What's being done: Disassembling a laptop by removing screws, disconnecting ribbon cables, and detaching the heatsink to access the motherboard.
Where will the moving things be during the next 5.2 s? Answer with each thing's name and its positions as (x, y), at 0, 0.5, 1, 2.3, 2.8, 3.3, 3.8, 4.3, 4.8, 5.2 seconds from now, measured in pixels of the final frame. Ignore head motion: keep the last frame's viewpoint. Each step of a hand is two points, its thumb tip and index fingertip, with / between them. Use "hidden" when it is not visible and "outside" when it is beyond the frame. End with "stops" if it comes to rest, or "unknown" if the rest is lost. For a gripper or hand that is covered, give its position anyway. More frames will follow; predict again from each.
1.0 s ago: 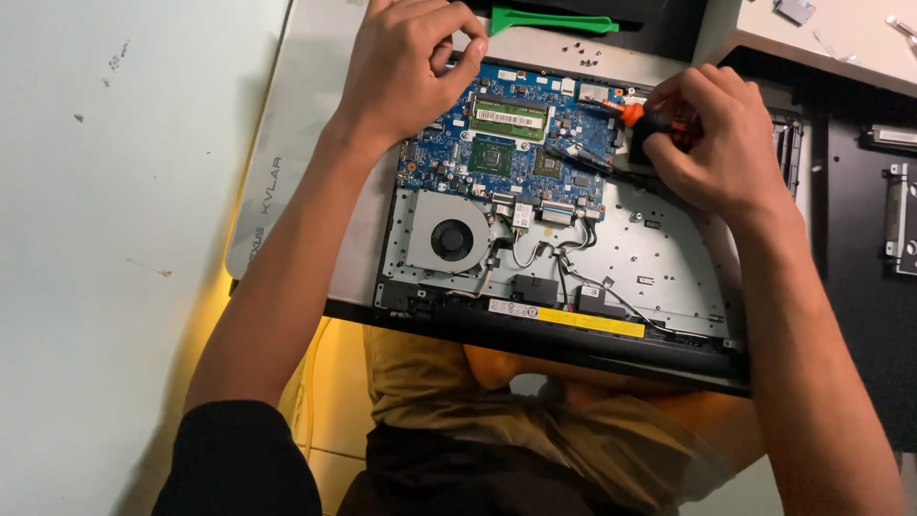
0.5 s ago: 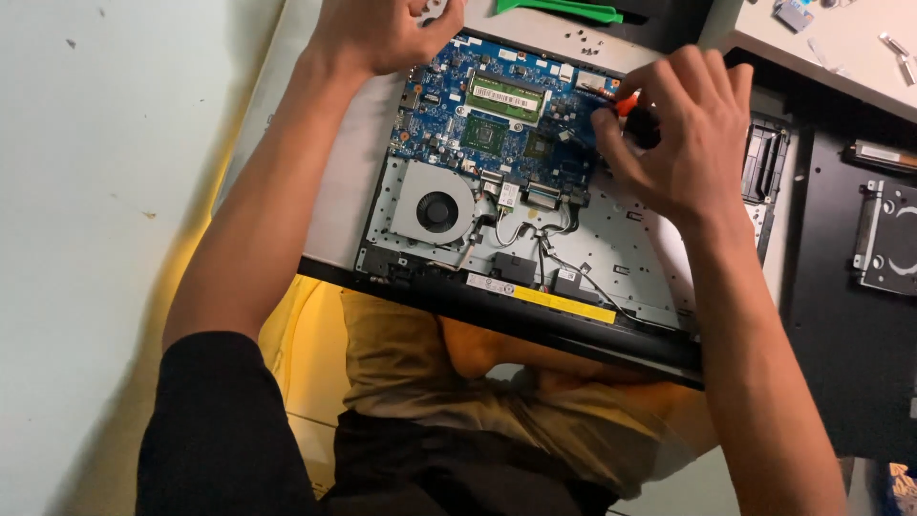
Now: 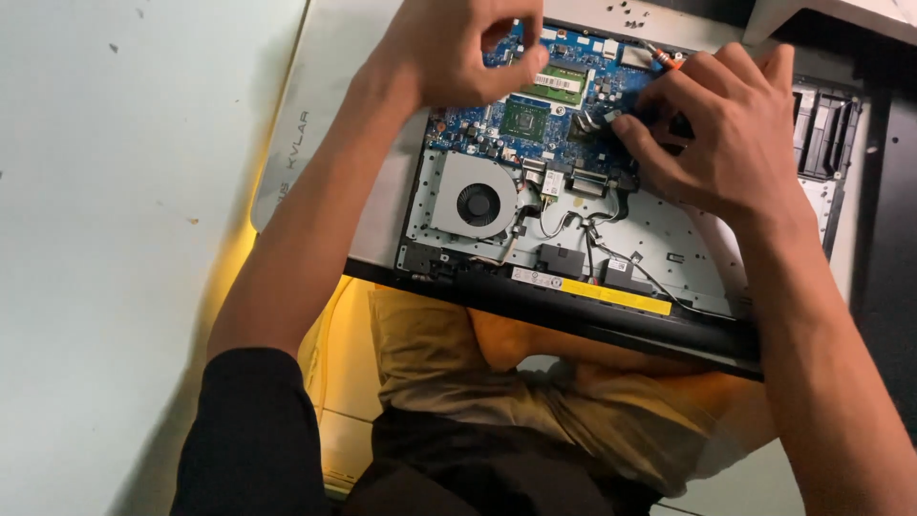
black tweezers: hidden hidden hidden (619, 235) (614, 231) (613, 227) (608, 221) (603, 217) (609, 221) (613, 224)
left hand: (541, 60)/(523, 54) (573, 132)/(567, 99) (551, 172)/(567, 106) (550, 176)/(570, 106) (552, 180)/(569, 110) (556, 178)/(570, 118) (550, 177)/(575, 117) (547, 175)/(578, 124) stops
right hand: (616, 128)/(654, 113) (607, 117)/(619, 113) (608, 137)/(613, 153) (569, 204)/(575, 206) (563, 199)/(572, 205) (564, 201)/(572, 208) (562, 200)/(572, 210) (563, 198)/(573, 212) (562, 197)/(570, 218) (567, 196)/(569, 207)

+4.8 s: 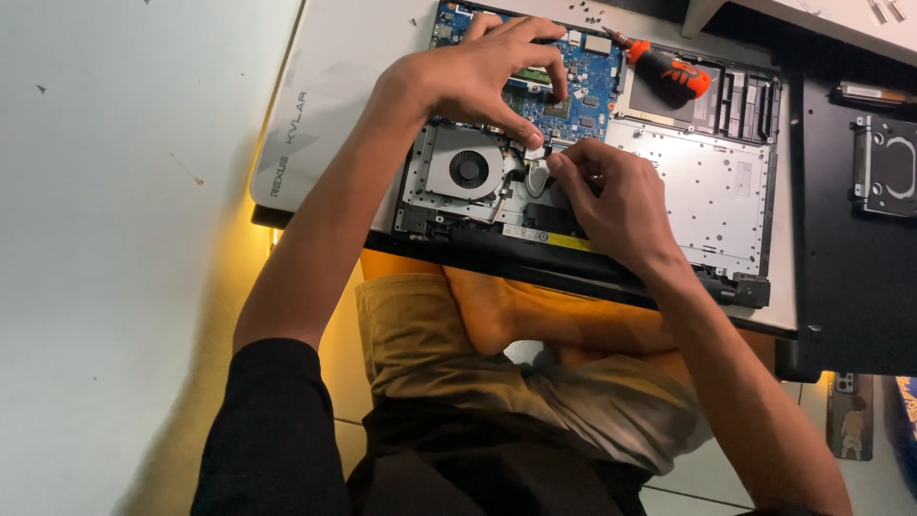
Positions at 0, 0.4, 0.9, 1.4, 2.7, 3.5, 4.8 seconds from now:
black tweezers: (592, 183) (596, 182) (594, 181) (589, 185) (587, 181) hidden (579, 168)
left hand: (531, 148)/(557, 101) (534, 148)/(555, 104) (540, 150)/(555, 104) (538, 147)/(554, 104) (537, 149)/(554, 103) (539, 127)/(550, 98) (536, 122)/(546, 94)
right hand: (549, 160)/(557, 182) (555, 155)/(556, 170) (552, 160)/(554, 168) (549, 161)/(552, 168) (548, 156)/(551, 174) (620, 157)/(634, 131) (567, 170)/(568, 162)

